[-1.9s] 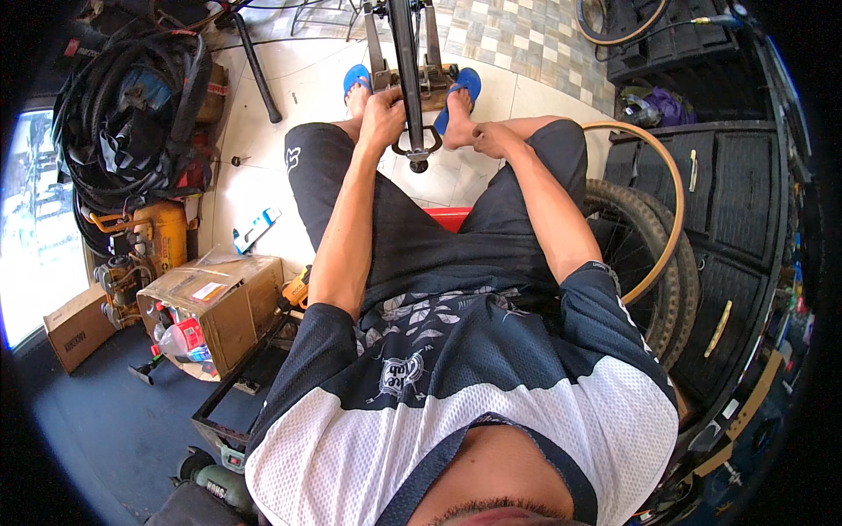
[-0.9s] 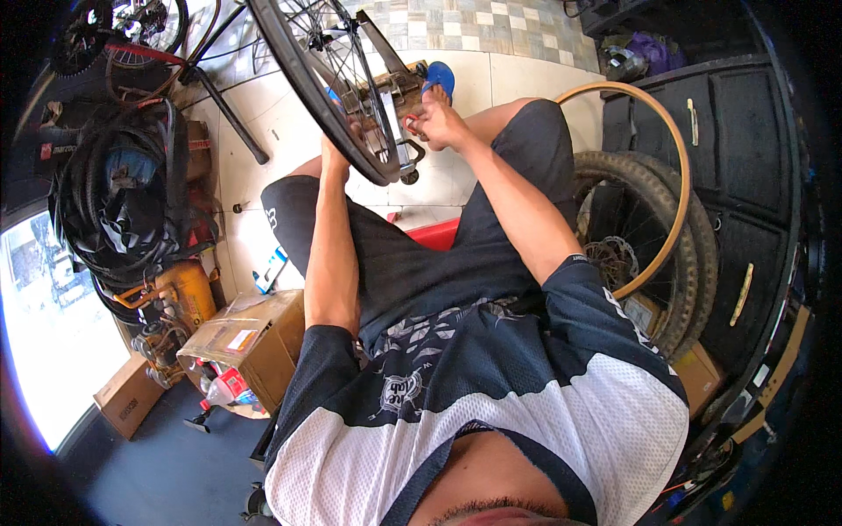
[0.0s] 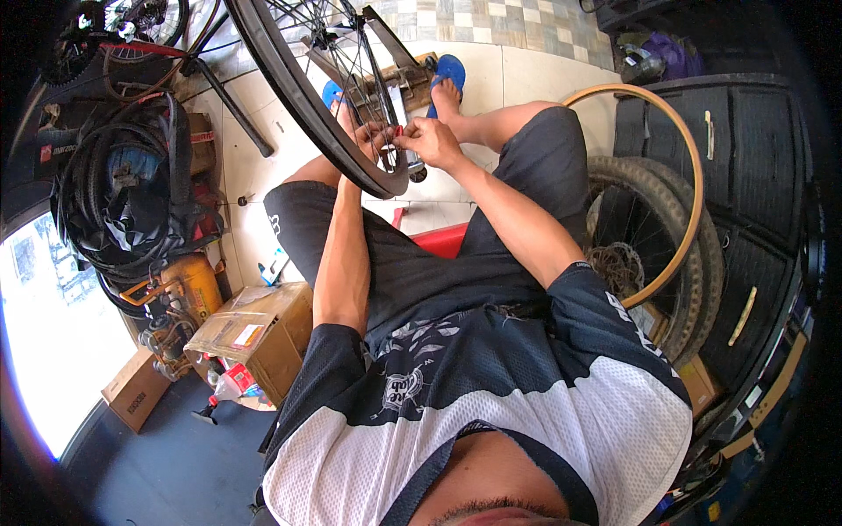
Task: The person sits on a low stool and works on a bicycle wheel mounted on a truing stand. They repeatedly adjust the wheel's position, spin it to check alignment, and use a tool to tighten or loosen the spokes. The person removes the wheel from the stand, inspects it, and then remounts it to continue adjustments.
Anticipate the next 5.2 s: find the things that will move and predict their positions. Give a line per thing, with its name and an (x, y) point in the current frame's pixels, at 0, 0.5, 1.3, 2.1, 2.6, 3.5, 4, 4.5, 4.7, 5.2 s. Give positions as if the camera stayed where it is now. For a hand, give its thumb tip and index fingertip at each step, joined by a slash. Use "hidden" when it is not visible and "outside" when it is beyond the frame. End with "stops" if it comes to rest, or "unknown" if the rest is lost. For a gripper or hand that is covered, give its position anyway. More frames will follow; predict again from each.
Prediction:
black spoked bicycle wheel: (322, 79) (322, 82) (321, 84) (328, 90) (350, 93) (368, 88) (370, 86) (363, 93) (359, 99) (364, 92)
small red spoke wrench: (397, 131) (393, 137) (394, 139) (388, 140) (410, 118) (432, 114) (435, 120) stops
left hand: (388, 126)/(391, 134) (385, 128)/(389, 132) (382, 137)/(388, 133) (368, 121)/(376, 118) (386, 116)/(386, 117) (397, 117)/(397, 116) (395, 112)/(396, 112) (337, 85)/(326, 72) (325, 63)/(319, 45) (359, 106)/(364, 92)
right hand: (393, 142)/(405, 140) (390, 148)/(400, 144) (387, 150)/(401, 138) (385, 146)/(384, 148) (404, 121)/(408, 119) (427, 117)/(434, 115) (431, 121)/(437, 118) stops

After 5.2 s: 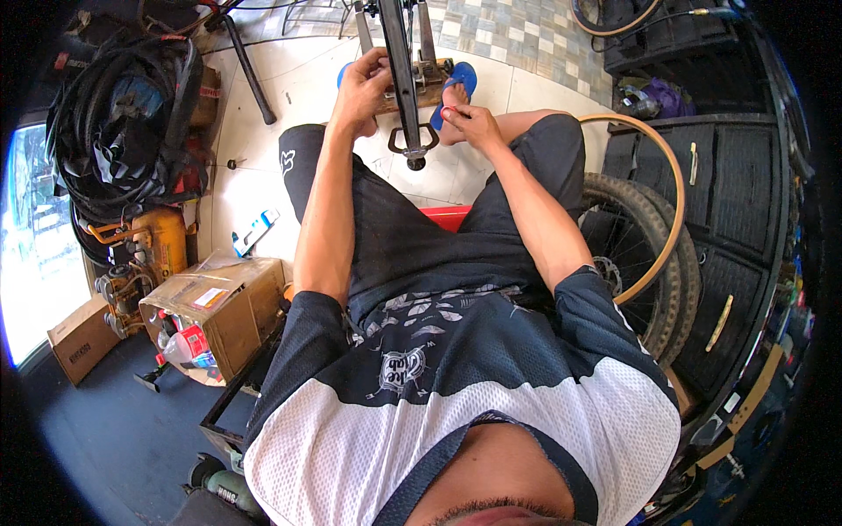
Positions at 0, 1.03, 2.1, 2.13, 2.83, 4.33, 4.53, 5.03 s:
left hand: (394, 70)/(401, 60) (383, 56)/(388, 46) (381, 88)/(388, 79) (382, 95)/(389, 86) (391, 75)/(396, 68) (382, 69)/(381, 39) (384, 85)/(390, 67) (377, 53)/(376, 24)

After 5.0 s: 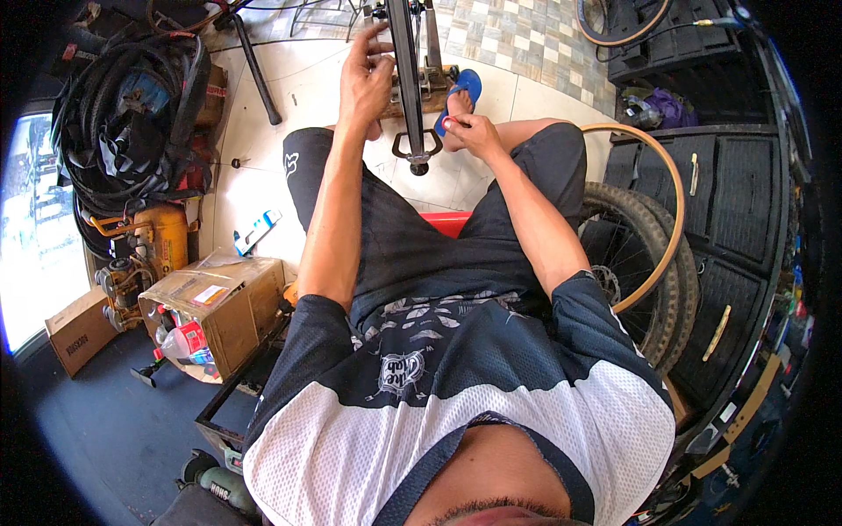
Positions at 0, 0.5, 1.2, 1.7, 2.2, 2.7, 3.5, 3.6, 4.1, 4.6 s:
black spoked bicycle wheel: (405, 63) (408, 62) (404, 61) (404, 60) (405, 60) (378, 44) (352, 57) (350, 57) (357, 53) (360, 44)
small red spoke wrench: (447, 122) (449, 123) (448, 123) (448, 122) (448, 122) (441, 116) (416, 121) (416, 120) (413, 122) (411, 125)
left hand: (386, 58)/(386, 29) (396, 84)/(405, 81) (397, 44)/(393, 40) (398, 38)/(393, 28) (402, 41)/(394, 28) (382, 79)/(384, 77) (401, 110)/(404, 113) (403, 112)/(404, 112) (408, 116)/(408, 116) (405, 108)/(410, 110)
right hand: (444, 123)/(451, 123) (445, 124)/(452, 124) (444, 124)/(451, 124) (444, 123)/(451, 124) (445, 124)/(451, 124) (434, 121)/(437, 124) (410, 129)/(420, 130) (410, 128)/(420, 130) (407, 131)/(415, 129) (404, 132)/(419, 129)

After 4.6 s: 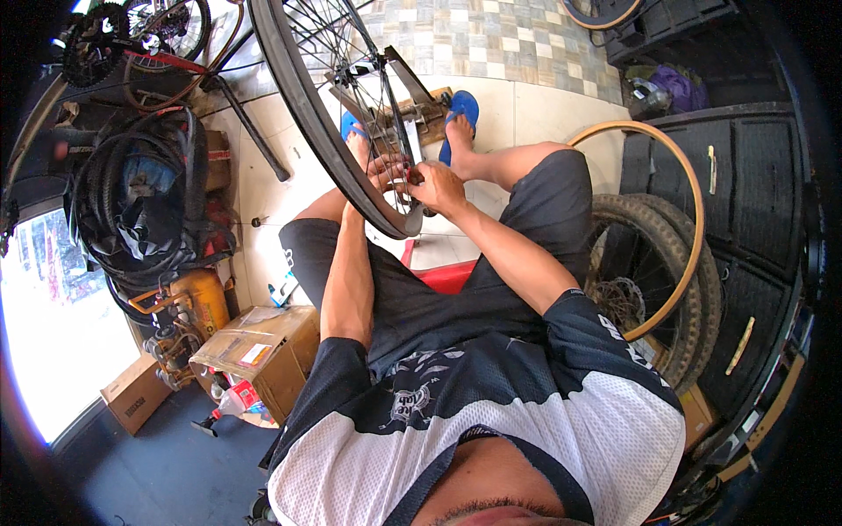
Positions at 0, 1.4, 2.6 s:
black spoked bicycle wheel: (337, 105) (341, 105) (352, 63)
small red spoke wrench: (409, 176) (406, 181) (482, 116)
left hand: (398, 163)/(405, 161) (397, 152)/(389, 138) (406, 141)/(411, 145)
right hand: (403, 185)/(419, 177) (403, 187)/(405, 191) (480, 116)/(473, 120)

